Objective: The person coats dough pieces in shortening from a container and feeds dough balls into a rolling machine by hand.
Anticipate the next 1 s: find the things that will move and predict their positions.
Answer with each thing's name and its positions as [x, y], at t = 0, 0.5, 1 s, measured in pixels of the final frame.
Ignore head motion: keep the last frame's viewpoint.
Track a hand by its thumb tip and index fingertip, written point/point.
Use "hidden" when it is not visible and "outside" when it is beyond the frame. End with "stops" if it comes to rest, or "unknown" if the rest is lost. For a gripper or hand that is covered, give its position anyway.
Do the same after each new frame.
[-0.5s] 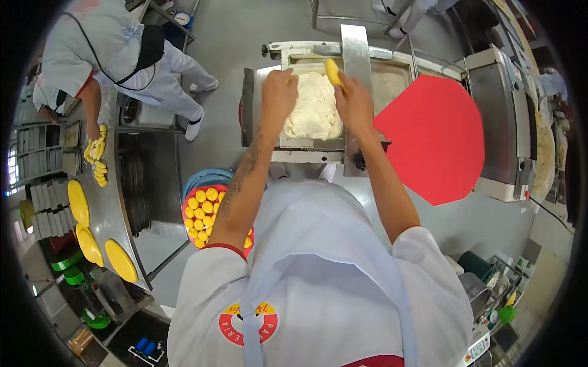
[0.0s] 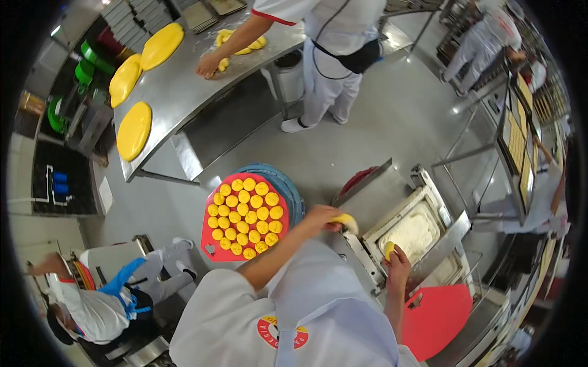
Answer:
yellow dough piece coated in shortening: [346, 222] [209, 106] [221, 48]
yellow dough piece: [390, 250] [273, 89] [236, 52]
left hand: [341, 212]/[344, 216] [193, 100]/[200, 99] [286, 189]/[290, 187]
right hand: [392, 252]/[393, 245] [266, 84]/[263, 77] [342, 198]/[340, 194]

